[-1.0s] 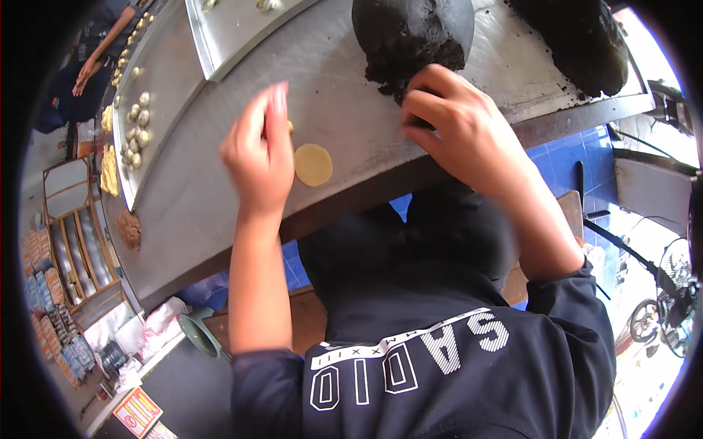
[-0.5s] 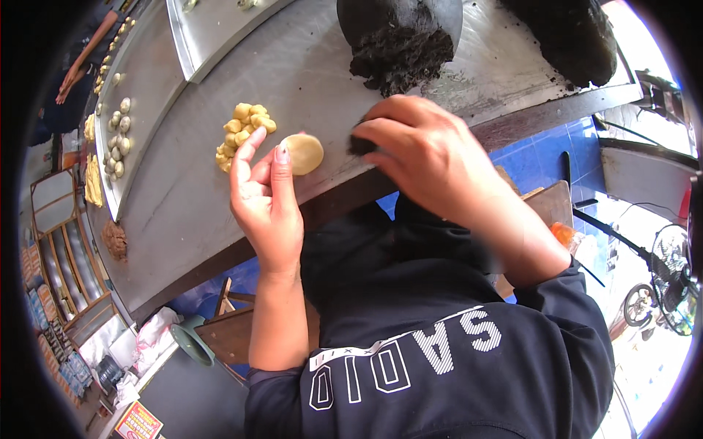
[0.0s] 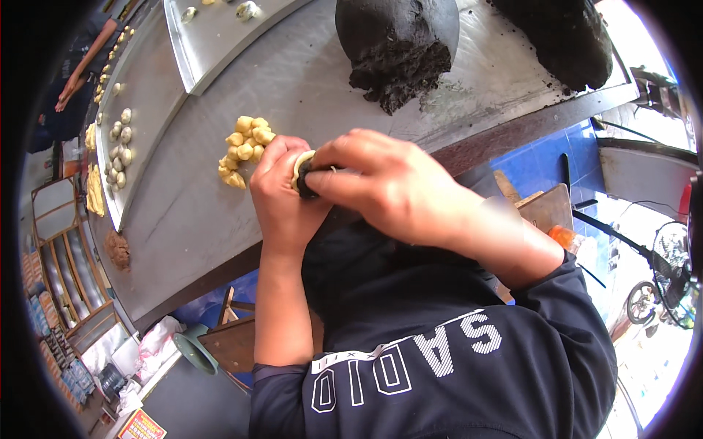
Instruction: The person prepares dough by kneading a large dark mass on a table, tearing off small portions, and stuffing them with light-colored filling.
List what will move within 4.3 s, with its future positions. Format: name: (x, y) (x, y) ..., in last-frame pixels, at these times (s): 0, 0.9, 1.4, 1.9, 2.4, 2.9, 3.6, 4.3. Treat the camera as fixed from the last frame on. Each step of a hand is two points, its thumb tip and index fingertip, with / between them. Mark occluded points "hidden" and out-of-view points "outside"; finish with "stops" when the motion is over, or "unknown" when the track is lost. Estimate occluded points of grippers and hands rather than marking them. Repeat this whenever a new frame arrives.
flat yellow dough wrapper: (302, 172) (283, 181) (295, 178) (309, 194) (321, 208) (288, 193) (316, 169) hidden
small lump of dark paste: (309, 181) (281, 175) (290, 176) (312, 189) hidden hidden hidden hidden
small lump of dark paste: hidden hidden (363, 128) (344, 139) (323, 152) (354, 136) (395, 118) (363, 124)
left hand: (334, 169)/(317, 151) (251, 167)/(297, 162) (310, 171)/(316, 171) (364, 207)/(322, 182) (365, 209)/(333, 192) (332, 186)/(311, 188) (316, 163)/(311, 125) (323, 183)/(306, 143)
right hand: (337, 202)/(327, 186) (350, 167)/(352, 162) (373, 128)/(362, 116) (335, 195)/(325, 179) (326, 187)/(313, 150) (366, 114)/(345, 77) (402, 146)/(393, 124) (395, 133)/(375, 116)

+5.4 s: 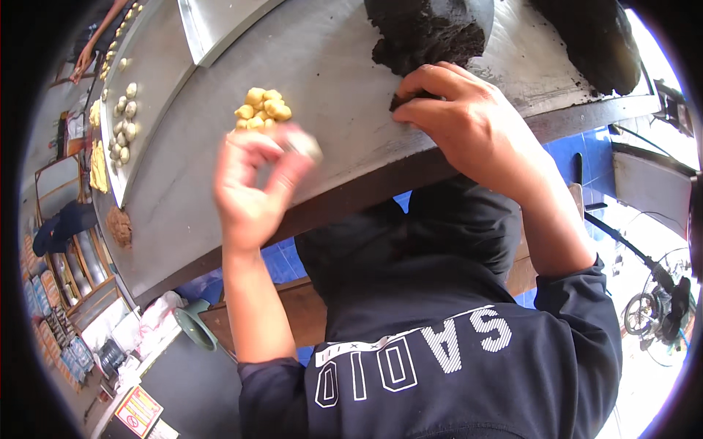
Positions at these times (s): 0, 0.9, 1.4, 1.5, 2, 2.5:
small lump of dark paste: (402, 103) (414, 100) (328, 111) (322, 116) hidden hidden
small yellow dough piece: hidden (211, 148) (277, 144) (273, 138) (297, 155) (295, 145)
small yellow dough piece: hidden hidden (316, 148) (314, 149) (319, 129) (326, 108)
left hand: (303, 161)/(279, 141) (212, 155)/(203, 138) (281, 145)/(276, 126) (273, 142)/(281, 126) (270, 145)/(309, 140) (290, 143)/(303, 143)
right hand: (426, 131)/(411, 118) (419, 115)/(419, 95) (332, 149)/(329, 137) (326, 149)/(323, 139) (302, 169)/(282, 140) (338, 114)/(324, 98)

